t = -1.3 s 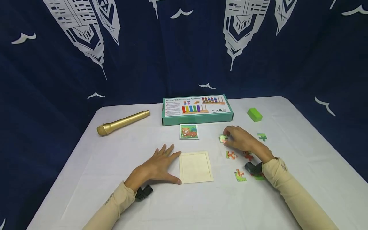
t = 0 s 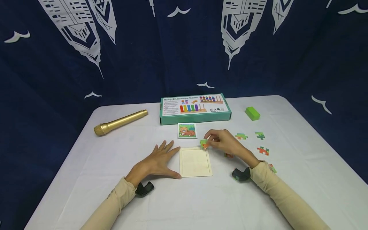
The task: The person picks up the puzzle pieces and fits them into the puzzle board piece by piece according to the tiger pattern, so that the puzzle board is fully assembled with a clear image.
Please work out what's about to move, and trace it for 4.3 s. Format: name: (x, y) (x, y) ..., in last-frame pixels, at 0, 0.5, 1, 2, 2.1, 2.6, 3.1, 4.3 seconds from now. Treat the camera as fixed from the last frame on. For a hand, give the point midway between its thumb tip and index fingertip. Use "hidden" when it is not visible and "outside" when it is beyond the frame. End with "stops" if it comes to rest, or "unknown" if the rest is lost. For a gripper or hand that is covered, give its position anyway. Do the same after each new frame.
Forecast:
green and orange corner puzzle piece: (205, 144) (192, 149) (187, 152) stops
right hand: (210, 142) (199, 146) (194, 149) (193, 151) (192, 151) (191, 152) (191, 151) (235, 129)

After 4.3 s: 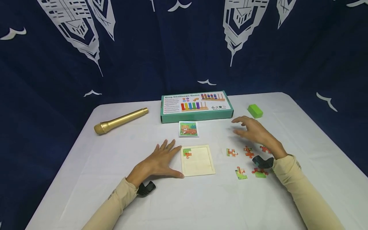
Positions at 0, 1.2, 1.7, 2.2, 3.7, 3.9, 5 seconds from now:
green edge puzzle piece with orange patch: hidden (243, 133) (242, 134) (237, 134) (197, 150) stops
right hand: (237, 127) (247, 133) (248, 131) (242, 131) (203, 146) (202, 147) (201, 149)

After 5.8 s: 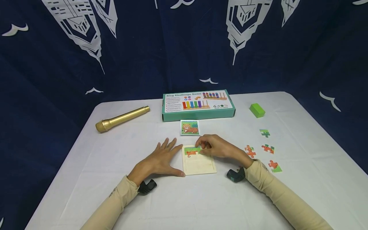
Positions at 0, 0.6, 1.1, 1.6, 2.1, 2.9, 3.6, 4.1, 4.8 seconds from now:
green and teal corner puzzle piece: (265, 133) (265, 133) (265, 133) (265, 133) (265, 132) (267, 130) (248, 122) (221, 131) (206, 144)
right hand: (202, 150) (205, 147) (241, 128) (265, 132) (266, 133) (266, 132) (252, 121) (224, 130) (211, 142)

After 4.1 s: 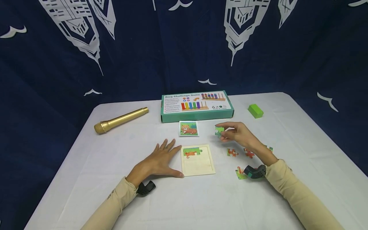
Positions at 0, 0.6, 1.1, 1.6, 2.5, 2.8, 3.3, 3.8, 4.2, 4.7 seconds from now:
green and teal corner puzzle piece: (220, 132) (205, 145) (204, 149) stops
right hand: (223, 130) (210, 143) (208, 148) (208, 149) (208, 149) (209, 150) (209, 149) (221, 139) (236, 143) (239, 153)

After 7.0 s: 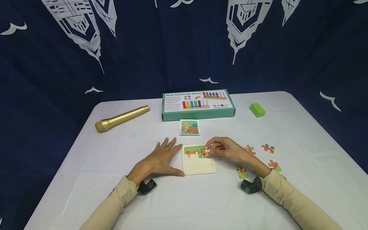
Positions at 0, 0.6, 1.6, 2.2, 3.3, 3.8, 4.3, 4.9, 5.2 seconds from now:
tiger face edge puzzle piece: (204, 153) (193, 156) (191, 157) stops
right hand: (212, 150) (200, 154) (197, 157) (197, 157) stops

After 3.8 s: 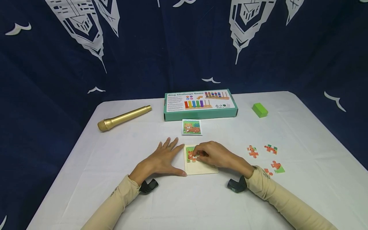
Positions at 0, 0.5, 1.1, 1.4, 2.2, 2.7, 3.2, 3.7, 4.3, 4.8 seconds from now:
orange four-tab puzzle piece: (253, 151) (253, 151) (253, 151) (253, 151) (253, 151) (253, 151) (253, 151) (251, 147) (239, 146) (220, 146)
right hand: (199, 158) (199, 159) (199, 160) (199, 160) (225, 140) (251, 148) (255, 151) (253, 148) (241, 142) (225, 145)

